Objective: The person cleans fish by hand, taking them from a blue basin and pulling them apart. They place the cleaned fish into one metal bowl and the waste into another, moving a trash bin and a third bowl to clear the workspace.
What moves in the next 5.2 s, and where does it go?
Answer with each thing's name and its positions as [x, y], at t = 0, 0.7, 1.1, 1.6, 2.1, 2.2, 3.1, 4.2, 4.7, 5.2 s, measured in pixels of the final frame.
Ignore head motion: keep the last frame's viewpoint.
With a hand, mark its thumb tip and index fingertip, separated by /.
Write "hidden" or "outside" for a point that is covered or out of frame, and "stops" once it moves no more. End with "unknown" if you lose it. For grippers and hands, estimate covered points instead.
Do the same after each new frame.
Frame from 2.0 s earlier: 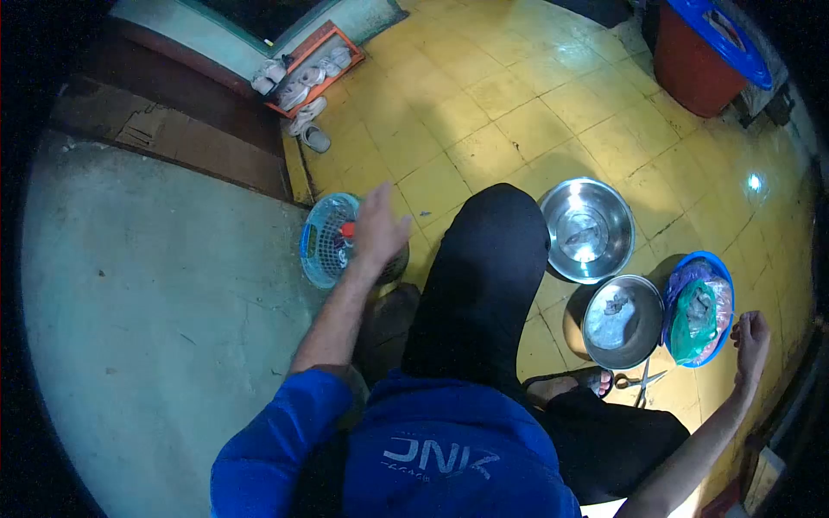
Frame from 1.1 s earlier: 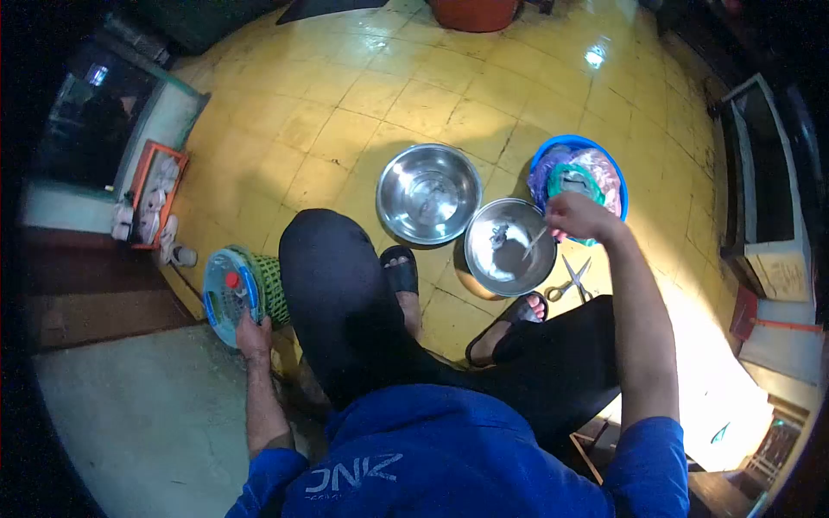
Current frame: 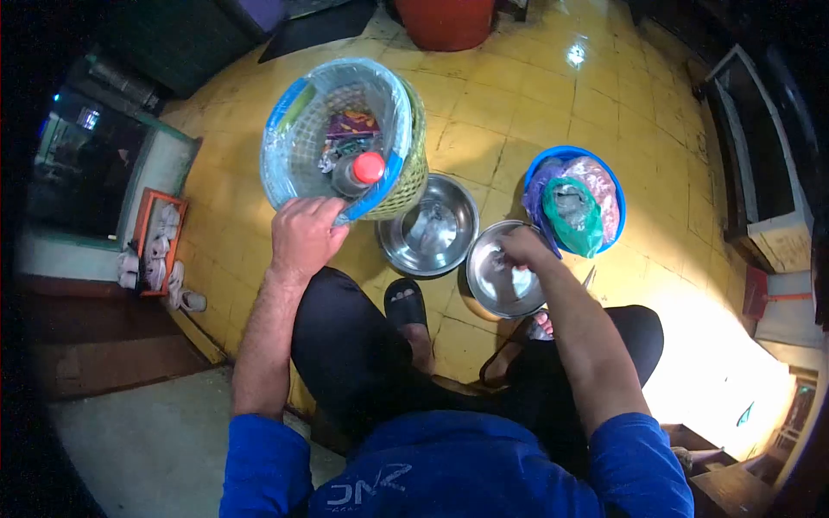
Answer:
plastic mesh trash basket: [345, 145] [353, 140] [399, 186] [419, 205] [376, 225] [367, 227] [342, 230] stops
shiny wide steel bowl: [429, 227] [429, 227] [429, 227] [429, 227] [429, 227] [429, 227] [405, 138] [453, 199] stops
small gray squid: hidden hidden hidden hidden hidden hidden hidden [612, 163] [613, 144] [503, 235]
left hand: [343, 222]/[340, 207] [338, 210]/[334, 198] [375, 248]/[374, 235] [404, 262]/[406, 254] [354, 282]/[358, 275] [344, 283]/[345, 274] [441, 188]/[444, 173] [471, 226]/[479, 213] [461, 195]/[467, 176] [505, 250]/[504, 202]
right hand: [497, 237]/[503, 249] [422, 221]/[420, 222] [540, 190]/[539, 186] [568, 197]/[565, 195] [577, 207]/[573, 200] [579, 208]/[575, 202] [575, 204]/[570, 195] [623, 149]/[614, 149] [617, 144]/[607, 133] [504, 231]/[512, 210]

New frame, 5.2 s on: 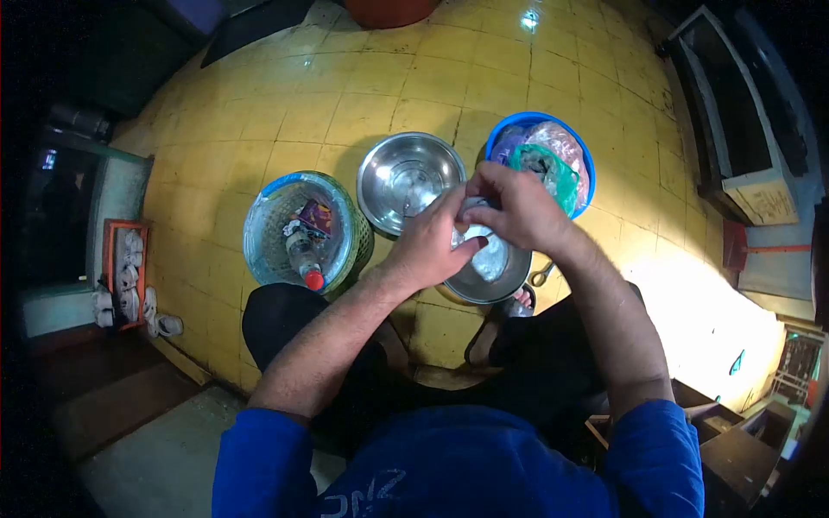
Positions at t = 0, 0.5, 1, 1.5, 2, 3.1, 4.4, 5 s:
small gray squid: [471, 218] [437, 213] [439, 215] [449, 235] [433, 223] hidden hidden hidden
small gray squid: hidden hidden hidden hidden hidden hidden [515, 165] [448, 210]
left hand: [475, 232]/[469, 182] [442, 219]/[436, 200] [449, 223]/[441, 200] [451, 247]/[459, 225] [429, 229]/[433, 212] [275, 137]/[265, 120] [451, 214]/[448, 159] [444, 218]/[442, 193]
right hand: [472, 214]/[478, 190] [484, 214]/[490, 203] [472, 222]/[461, 205] [462, 244]/[459, 227] [483, 226]/[487, 213] [367, 212]/[354, 206] [518, 167]/[512, 161] [462, 211]/[465, 200]

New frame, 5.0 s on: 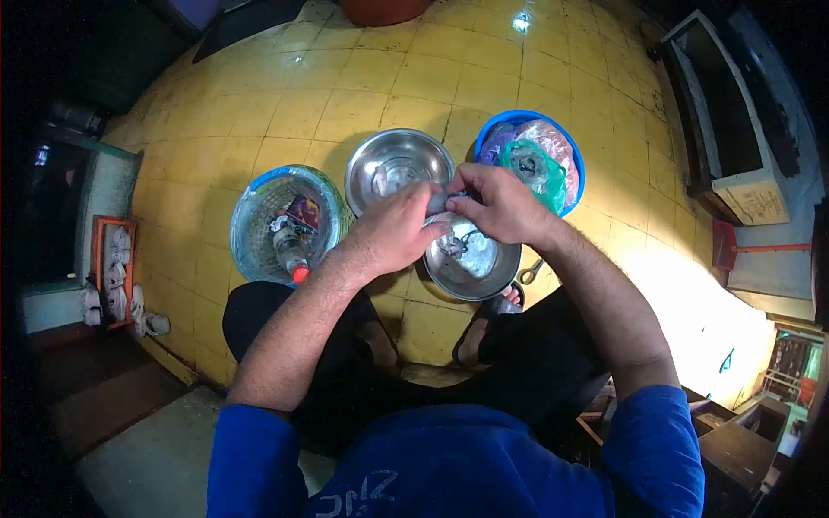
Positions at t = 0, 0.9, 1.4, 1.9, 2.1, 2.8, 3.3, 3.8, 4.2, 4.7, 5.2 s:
small gray squid: [438, 202] [429, 206] [433, 218] [398, 190] [390, 184] [375, 202] hidden hidden hidden hidden hidden
small gray squid: hidden hidden hidden hidden hidden hidden hidden hidden [537, 144] [467, 205] [446, 218]
left hand: [434, 211]/[432, 185] [428, 214]/[423, 189] [419, 223]/[421, 202] [390, 197]/[387, 176] [386, 194]/[382, 171] [295, 137]/[276, 109] [296, 139]/[284, 112] [309, 139]/[301, 113] [337, 148]/[331, 123] [448, 234]/[455, 177] [428, 228]/[421, 210]
right hand: [452, 203]/[456, 192] [482, 214]/[474, 201] [446, 228]/[453, 215] [465, 203]/[472, 200] [488, 200]/[491, 196] [448, 200]/[448, 197] [460, 147]/[457, 138] [520, 182]/[519, 174] [530, 148]/[538, 148] [486, 220]/[470, 191] [468, 219]/[473, 215]

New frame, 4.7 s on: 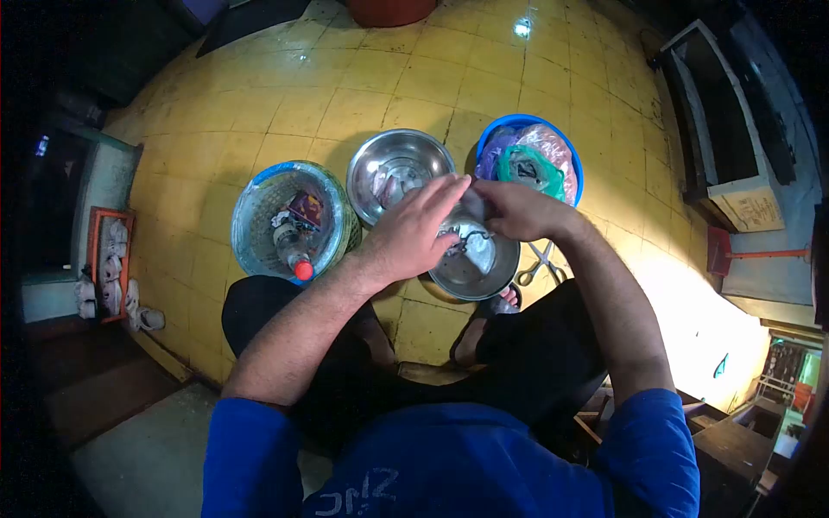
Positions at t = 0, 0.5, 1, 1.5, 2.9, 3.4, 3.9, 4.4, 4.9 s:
small gray squid: [471, 203] [450, 215] [438, 207] [422, 215] hidden hidden hidden hidden hidden
small gray squid: hidden hidden hidden hidden hidden hidden hidden [531, 174] [553, 131]
left hand: [453, 230]/[462, 175] [432, 225]/[426, 207] [431, 216]/[426, 192] [429, 227]/[439, 216] [301, 117]/[290, 95] [312, 125]/[303, 103] [338, 128]/[333, 104] [342, 132]/[337, 106] [385, 160]/[386, 133]
right hand: [489, 219]/[474, 190] [472, 217]/[477, 214] [468, 209]/[461, 199] [451, 222]/[434, 200] [336, 204]/[329, 194] [525, 181]/[528, 172] [527, 177]/[531, 171] [528, 180]/[533, 170] [546, 132]/[543, 127]

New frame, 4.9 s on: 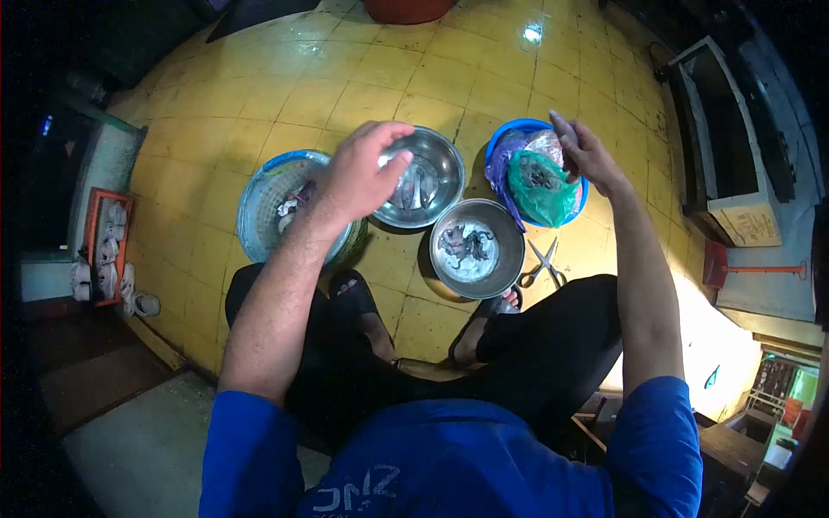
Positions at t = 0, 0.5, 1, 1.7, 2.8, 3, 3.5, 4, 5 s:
small gray squid: [566, 137] [465, 214] [458, 220] [450, 202] [435, 218] [448, 248] [414, 163] hidden hidden
left hand: [407, 153]/[409, 127] [469, 227]/[467, 188] [441, 229]/[442, 217] [435, 211]/[436, 188] [423, 228]/[417, 206] [434, 256]/[439, 240] [414, 182]/[403, 154] [410, 180]/[402, 145] [474, 223]/[473, 191]
right hand: [560, 138]/[557, 133] [477, 218]/[477, 197] [496, 224]/[510, 214] [477, 214]/[470, 201] [480, 170]/[480, 168] [377, 175]/[374, 161] [493, 136]/[495, 136] [535, 179]/[537, 174] [526, 178]/[524, 168]

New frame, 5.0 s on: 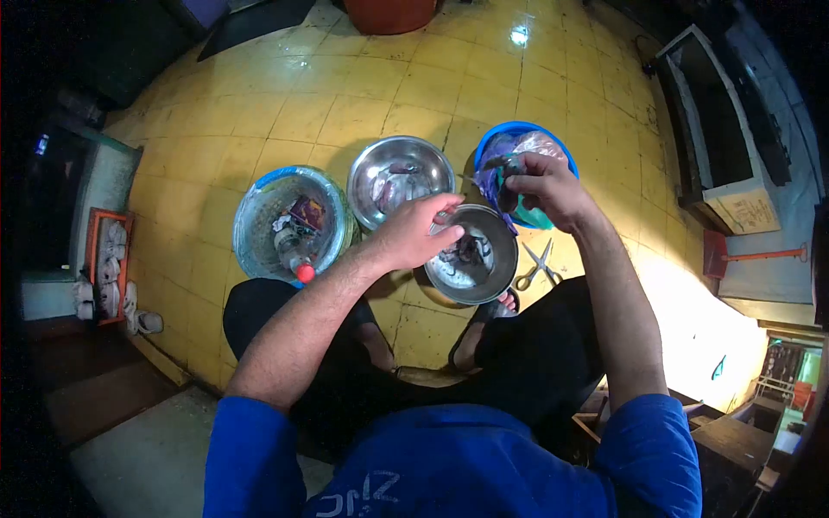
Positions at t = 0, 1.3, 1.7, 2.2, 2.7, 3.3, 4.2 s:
small gray squid: [510, 179] [444, 221] [449, 238] [455, 238] [330, 183] [368, 177] [393, 158]
left hand: [460, 229]/[458, 197] [445, 231]/[445, 208] [458, 247]/[460, 234] [465, 253]/[462, 252] [337, 194]/[334, 179] [352, 144]/[338, 112] [317, 124]/[303, 103]
right hand: [509, 181]/[508, 171] [489, 217]/[481, 208] [463, 231]/[454, 218] [471, 221]/[470, 212] [503, 206]/[505, 204] [501, 211]/[499, 204] [519, 147]/[520, 154]

